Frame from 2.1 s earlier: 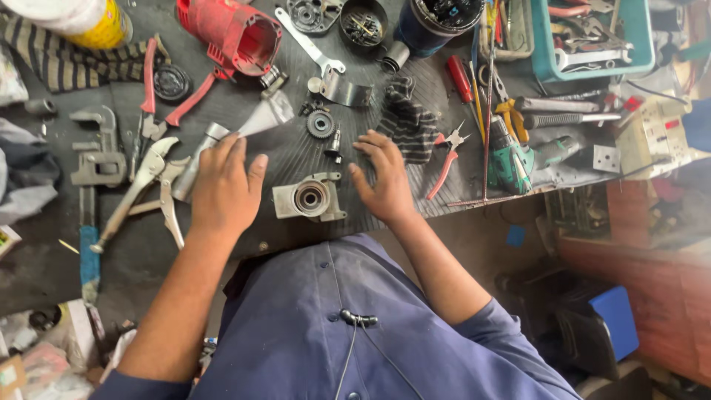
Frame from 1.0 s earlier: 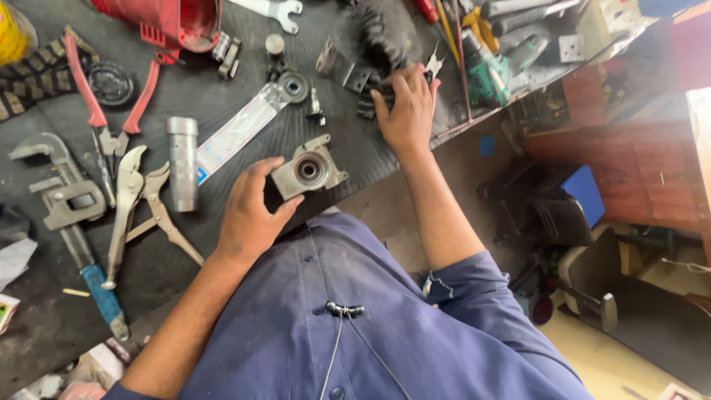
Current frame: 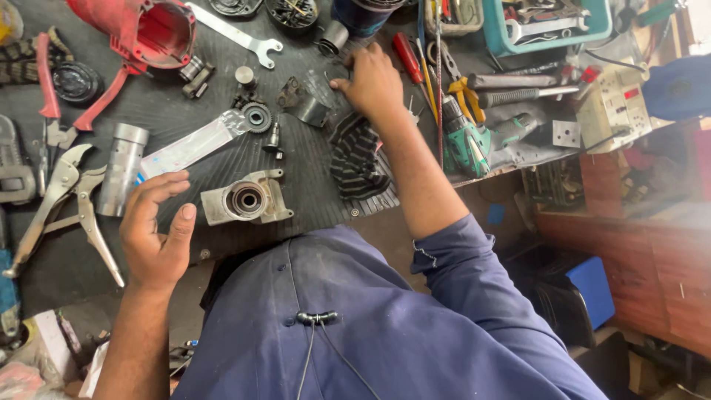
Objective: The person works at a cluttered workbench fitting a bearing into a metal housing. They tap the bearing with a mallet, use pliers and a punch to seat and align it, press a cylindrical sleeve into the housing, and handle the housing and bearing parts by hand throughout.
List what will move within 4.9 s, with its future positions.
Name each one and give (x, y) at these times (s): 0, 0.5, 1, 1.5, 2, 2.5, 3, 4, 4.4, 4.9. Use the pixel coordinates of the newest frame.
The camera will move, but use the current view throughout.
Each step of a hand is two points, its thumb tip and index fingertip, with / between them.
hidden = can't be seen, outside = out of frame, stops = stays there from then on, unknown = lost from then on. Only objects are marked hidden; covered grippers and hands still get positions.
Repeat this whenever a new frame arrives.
metal bearing housing: (246, 200) (246, 200) (246, 200) (246, 222) (252, 225) (254, 223) (258, 222) (265, 220) stops
small red-handled circlip pliers: (465, 128) (465, 128) (465, 128) (389, 150) (424, 135) (308, 159) (246, 195) (216, 213) (228, 211) (228, 208)
left hand: (195, 195)/(185, 179) (220, 230)/(212, 213) (223, 210)/(235, 193) (234, 222)/(235, 216) (233, 232)/(248, 212) (241, 232)/(247, 207) (284, 263)/(277, 208) (206, 254)/(209, 181) (220, 241)/(216, 179) (221, 239)/(215, 175)
right hand: (308, 74)/(332, 41) (308, 147)/(316, 141) (359, 173)/(369, 157) (395, 163)/(403, 154) (430, 165)/(439, 153) (311, 184)/(294, 160) (227, 237)/(210, 206) (250, 236)/(247, 193) stops

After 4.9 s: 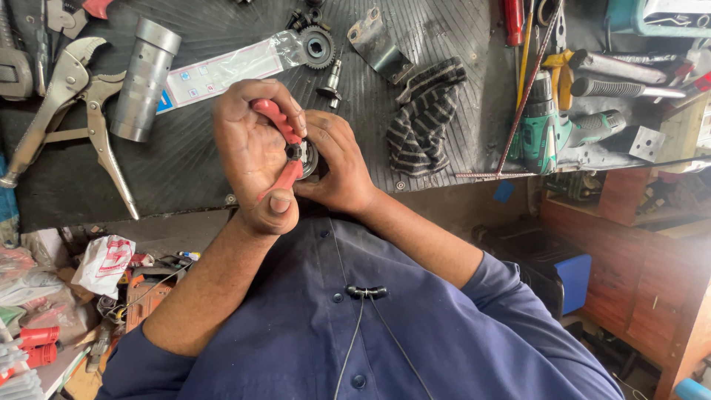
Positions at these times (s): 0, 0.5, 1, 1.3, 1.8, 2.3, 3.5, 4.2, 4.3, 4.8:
small red-handled circlip pliers: (290, 147) (294, 140) (301, 147) (307, 140) (314, 145) (318, 148) (299, 153) (301, 164) (297, 163) (285, 169)
left hand: (284, 199)/(270, 87) (288, 192)/(282, 88) (287, 207)/(321, 85) (286, 198)/(319, 62) (301, 197)/(347, 85) (306, 204)/(351, 89) (259, 188)/(299, 112) (287, 222)/(325, 119) (288, 225)/(326, 116) (251, 306)/(280, 127)
right hand: (285, 180)/(296, 125) (281, 177)/(295, 123) (284, 183)/(301, 111) (282, 176)/(299, 119) (285, 178)/(298, 123) (287, 181)/(297, 131) (287, 181)/(297, 126) (287, 200)/(311, 112) (289, 212)/(337, 111) (243, 223)/(365, 149)

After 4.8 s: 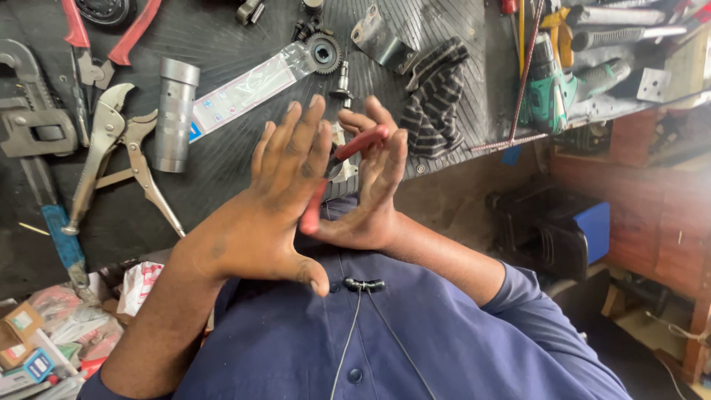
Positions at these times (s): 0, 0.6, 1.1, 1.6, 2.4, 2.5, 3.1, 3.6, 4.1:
metal bearing housing: (340, 158) (314, 157) (315, 159) (316, 157) (310, 161) (310, 161) (310, 170) stops
small red-handled circlip pliers: (333, 169) (341, 166) (341, 162) (340, 160) (335, 177) (338, 176) (343, 185) (342, 178) (331, 179)
left hand: (324, 298)/(324, 130) (307, 188)/(307, 164) (303, 195)/(308, 178) (302, 194)/(309, 178) (302, 181)/(293, 125) (300, 172)/(292, 123) (314, 153)/(302, 129) (322, 156)/(306, 129) (313, 170)/(312, 121)
right hand: (296, 226)/(409, 137) (341, 202)/(400, 108) (347, 170)/(394, 90) (343, 165)/(389, 90) (337, 194)/(380, 120) (343, 194)/(376, 128) (335, 192)/(314, 145) (338, 183)/(312, 146) (328, 182)/(302, 156)

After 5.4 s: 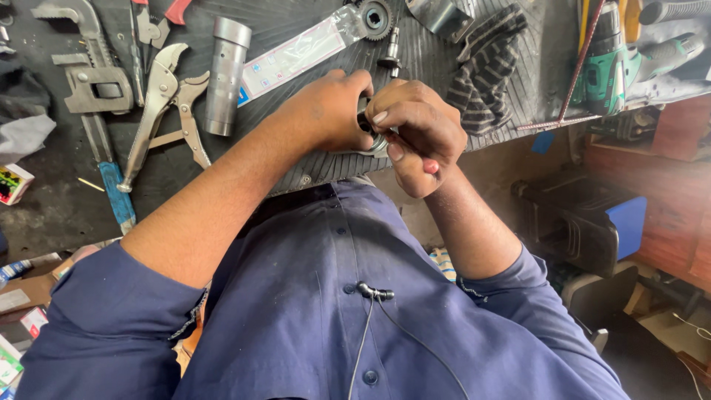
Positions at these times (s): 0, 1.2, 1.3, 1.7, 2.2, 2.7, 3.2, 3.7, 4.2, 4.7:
metal bearing housing: (371, 131) (375, 131) (375, 131) (373, 130) (372, 130) (372, 130) (371, 129) (373, 125) (381, 121) (387, 124)
small red-handled circlip pliers: (398, 139) (400, 135) (400, 134) (397, 131) (394, 131) (395, 132) (389, 129) (473, 112) (469, 107) (479, 101)
left hand: (364, 148)/(365, 95) (368, 149)/(368, 98) (370, 147)/(369, 96) (370, 148)/(366, 95) (370, 148)/(369, 91) (371, 148)/(368, 94) (375, 148)/(378, 89) (373, 132)/(376, 94) (381, 128)/(374, 92) (385, 135)/(386, 91)
right hand: (394, 144)/(383, 118) (407, 151)/(415, 115) (406, 149)/(414, 111) (407, 152)/(403, 88) (403, 153)/(392, 92) (407, 152)/(398, 102) (398, 167)/(386, 91) (545, 118)/(598, 38) (525, 110)/(560, 41) (539, 100)/(554, 28)

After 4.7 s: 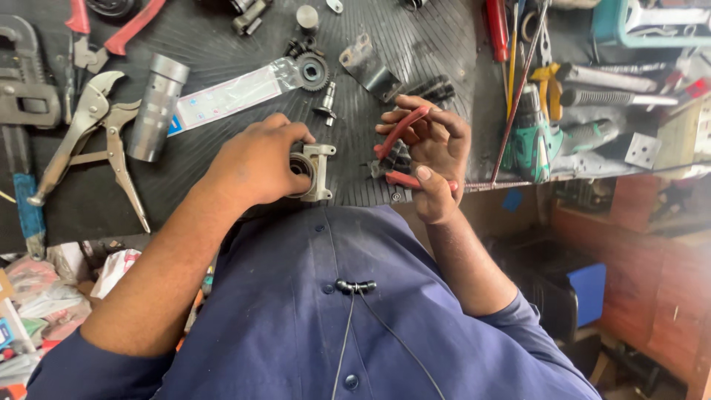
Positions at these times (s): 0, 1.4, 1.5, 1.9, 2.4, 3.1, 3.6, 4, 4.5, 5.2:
metal bearing housing: (308, 173) (289, 174) (289, 174) (289, 174) (289, 174) (292, 169) (292, 174) (293, 175) (297, 178) (298, 181)
small red-handled circlip pliers: (392, 162) (386, 129) stops
green-handled yellow screwdriver: hidden hidden hidden hidden (204, 126) (223, 191) (234, 209) (302, 228) (315, 241) (313, 232)
left hand: (302, 184)/(308, 143) (252, 175)/(249, 155) (243, 187)/(241, 164) (182, 210)/(179, 190) (29, 81)/(82, 32) (156, 245)/(210, 255) (155, 288)/(203, 292) (365, 345)/(330, 308) (371, 344)/(352, 331) (364, 335)/(346, 321)
right hand: (419, 170)/(433, 111) (516, 35)/(529, 33) (520, 23)/(538, 20) (547, 17)/(541, 18) (335, 210)/(345, 200) (282, 201)/(296, 119) (276, 200)/(281, 146) (280, 199)/(279, 150) (283, 195)/(283, 149) (286, 197)/(284, 148)

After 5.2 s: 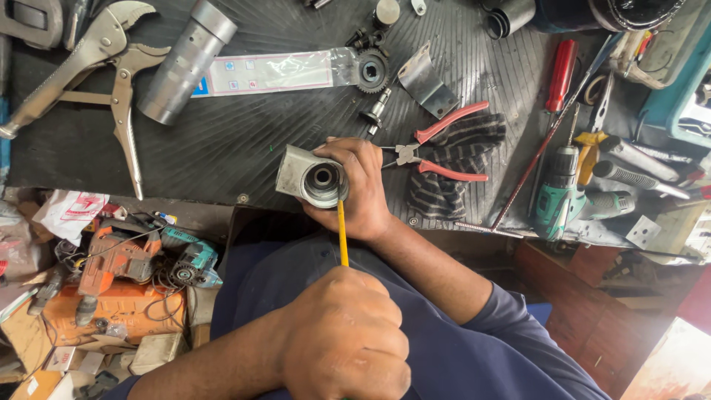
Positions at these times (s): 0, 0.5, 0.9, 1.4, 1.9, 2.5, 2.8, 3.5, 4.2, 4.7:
metal bearing housing: (314, 178) (315, 176) (313, 177) (313, 178) (314, 175) (315, 187) (318, 192) stops
dark striped rag: (453, 161) (453, 161) (453, 161) (453, 161) (453, 161) (453, 161) (453, 161) (453, 161) (525, 184) (501, 237)
green-handled yellow screwdriver: (344, 264) (347, 258) (294, 246) (303, 243) (232, 224) (201, 220) (186, 235) (435, 265) (496, 236) (496, 273)
left hand: (384, 398)/(366, 377) (397, 397)/(379, 370) (271, 385)/(252, 351) (279, 384)/(260, 349) (11, 262)/(144, 282) (89, 222)/(74, 189) (72, 169)/(119, 142) outside/(460, 372) (593, 243)/(608, 224) (519, 302)/(545, 292)
right hand: (304, 198)/(321, 151) (308, 198)/(322, 151) (307, 200)/(320, 152) (308, 200)/(320, 152) (306, 198)/(324, 150) (302, 236)/(362, 158) (340, 216)/(323, 205) (432, 276)/(418, 261) (493, 260)/(487, 248) (503, 282)/(495, 275)

